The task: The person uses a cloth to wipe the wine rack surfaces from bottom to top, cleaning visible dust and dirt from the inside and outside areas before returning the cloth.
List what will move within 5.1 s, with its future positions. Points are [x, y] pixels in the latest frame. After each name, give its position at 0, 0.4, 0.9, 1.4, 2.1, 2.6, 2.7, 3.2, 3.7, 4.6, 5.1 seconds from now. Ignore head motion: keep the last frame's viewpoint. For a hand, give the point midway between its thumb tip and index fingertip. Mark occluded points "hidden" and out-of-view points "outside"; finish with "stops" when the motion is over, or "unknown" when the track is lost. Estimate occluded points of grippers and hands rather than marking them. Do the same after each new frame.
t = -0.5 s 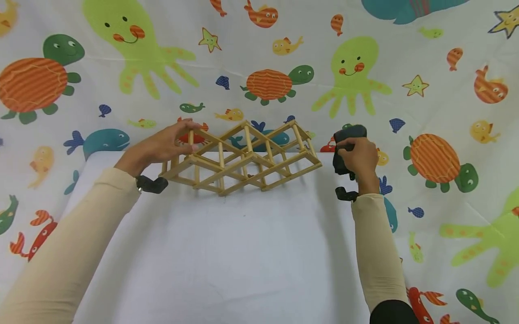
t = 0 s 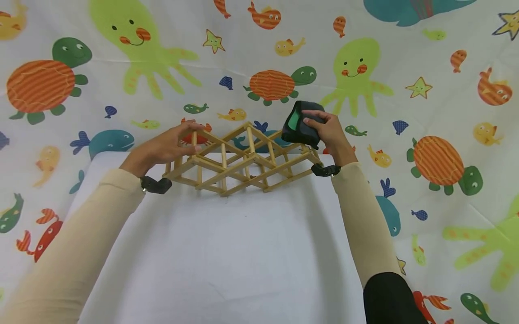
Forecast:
dark gray and green folded cloth: [302, 124] [331, 146] [295, 108] [275, 130] [305, 108] [266, 149] [266, 153] [274, 155] [312, 131] [229, 164] [232, 161]
right hand: [301, 114] [324, 139] [289, 100] [265, 126] [296, 105] [263, 141] [259, 149] [268, 154] [302, 130] [218, 164] [228, 162]

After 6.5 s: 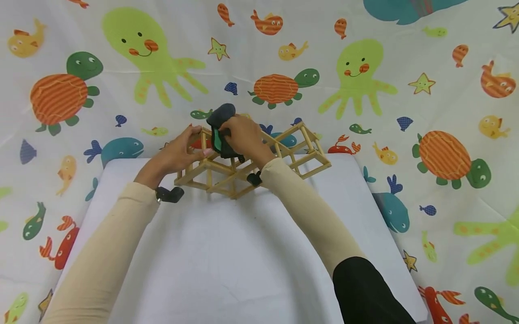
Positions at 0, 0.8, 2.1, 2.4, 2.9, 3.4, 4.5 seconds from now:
dark gray and green folded cloth: [223, 131] [220, 118] [198, 112] [171, 141] [176, 123] [185, 124] [266, 199]
left hand: [201, 139] [169, 155] [171, 180] [173, 181] [171, 178] [173, 177] [174, 181]
right hand: [219, 131] [209, 115] [183, 114] [162, 142] [166, 126] [177, 122] [264, 195]

